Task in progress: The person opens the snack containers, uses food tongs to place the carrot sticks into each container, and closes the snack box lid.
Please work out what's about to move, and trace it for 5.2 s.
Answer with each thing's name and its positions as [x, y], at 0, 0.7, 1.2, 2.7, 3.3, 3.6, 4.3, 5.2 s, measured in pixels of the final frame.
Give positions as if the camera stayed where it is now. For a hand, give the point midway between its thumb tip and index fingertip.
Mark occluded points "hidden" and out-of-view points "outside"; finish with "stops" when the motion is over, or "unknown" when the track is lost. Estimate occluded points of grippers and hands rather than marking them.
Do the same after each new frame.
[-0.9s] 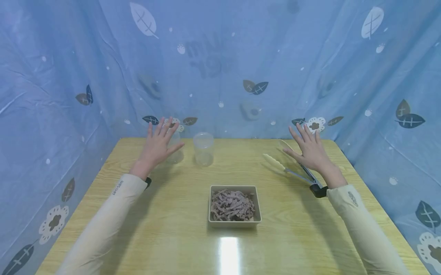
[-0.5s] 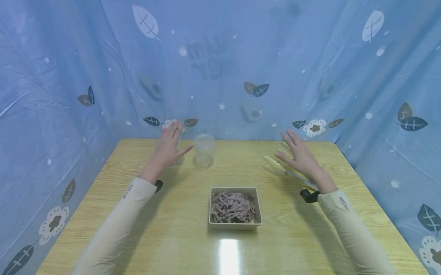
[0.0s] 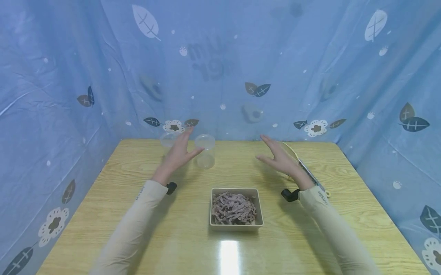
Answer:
clear plastic jar: [205, 154] [205, 154] [205, 154] [215, 156] [227, 157] [233, 158] [236, 176] [238, 176]
clear round plastic lid: [205, 141] [205, 141] [205, 141] [215, 144] [228, 145] [233, 145] [238, 161] [239, 159]
left hand: [199, 137] [208, 139] [208, 139] [219, 141] [233, 143] [236, 142] [237, 156] [238, 156]
right hand: [261, 145] [235, 146] [226, 150] [218, 148] [229, 151] [233, 151] [240, 169] [240, 170]

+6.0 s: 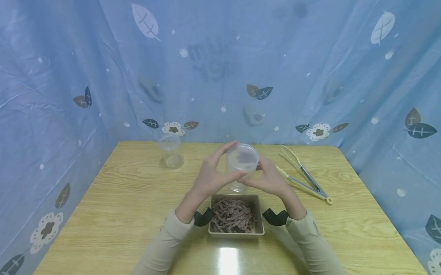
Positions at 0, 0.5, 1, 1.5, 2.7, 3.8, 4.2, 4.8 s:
clear plastic jar: [240, 170] [237, 181] [236, 185] [239, 181] [236, 183] [233, 169] [237, 168] [235, 185]
clear round plastic lid: [243, 158] [238, 168] [237, 172] [240, 168] [238, 168] [235, 157] [238, 155] [236, 169]
left hand: [242, 158] [237, 160] [241, 170] [238, 167] [235, 165] [240, 157] [235, 155] [234, 167]
right hand: [241, 167] [238, 178] [238, 184] [240, 178] [238, 180] [233, 163] [237, 163] [236, 178]

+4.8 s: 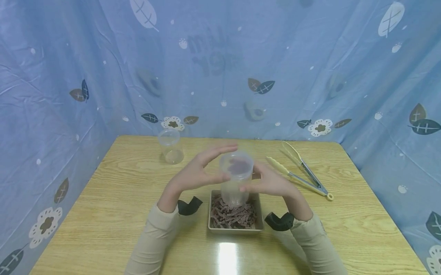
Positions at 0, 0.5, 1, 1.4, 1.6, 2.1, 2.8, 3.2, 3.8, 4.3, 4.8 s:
clear plastic jar: [236, 182] [235, 178] [236, 167] [239, 171] [238, 177] [237, 175] [238, 166] [238, 166] [238, 164] [242, 161] [242, 154]
clear round plastic lid: [236, 165] [235, 164] [237, 154] [240, 156] [239, 161] [237, 161] [239, 154] [238, 154] stops
left hand: [235, 163] [238, 163] [240, 154] [235, 156] [234, 160] [235, 160] [236, 154] [236, 154] [235, 153] [234, 153] [233, 156]
right hand: [236, 175] [236, 171] [237, 161] [239, 165] [238, 171] [237, 170] [239, 162] [240, 162] [240, 161] [244, 158] [244, 150]

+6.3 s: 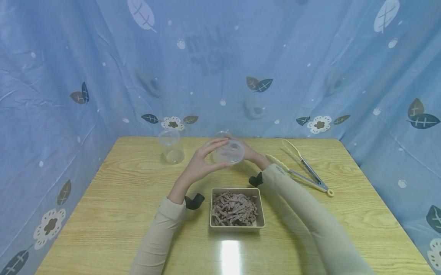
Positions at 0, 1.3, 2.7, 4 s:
clear round plastic lid: hidden [229, 154] [236, 163] [242, 178]
right hand: [227, 144] [229, 142] [258, 139] [259, 144]

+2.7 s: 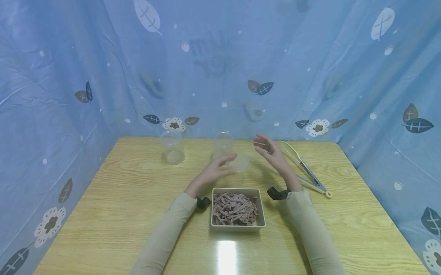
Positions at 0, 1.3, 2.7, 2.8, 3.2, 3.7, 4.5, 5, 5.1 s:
clear round plastic lid: [237, 163] [242, 179] stops
left hand: [238, 163] [245, 179] [234, 168] [232, 167] [219, 161] [186, 143] [168, 139] [170, 143] [171, 143]
right hand: [258, 141] [259, 145] [255, 146] [254, 146] [242, 143] [210, 135] [175, 136] stops

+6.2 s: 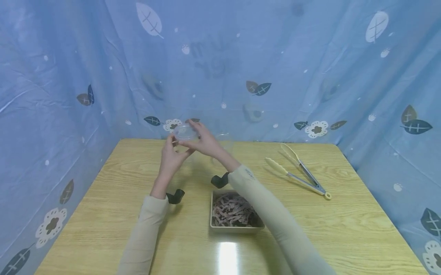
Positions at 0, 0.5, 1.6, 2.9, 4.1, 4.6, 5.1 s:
clear plastic jar: [185, 144] [198, 146] [233, 156] [235, 169] [233, 160] [233, 165] [234, 169]
clear round plastic lid: [185, 132] [199, 133] [235, 145] [236, 155] [235, 148] [234, 151] [235, 155]
left hand: [186, 139] [200, 140] [236, 150] [235, 163] [235, 153] [233, 159] [233, 164]
right hand: [185, 130] [198, 130] [235, 144] [244, 151] [239, 146] [240, 150] [240, 152]

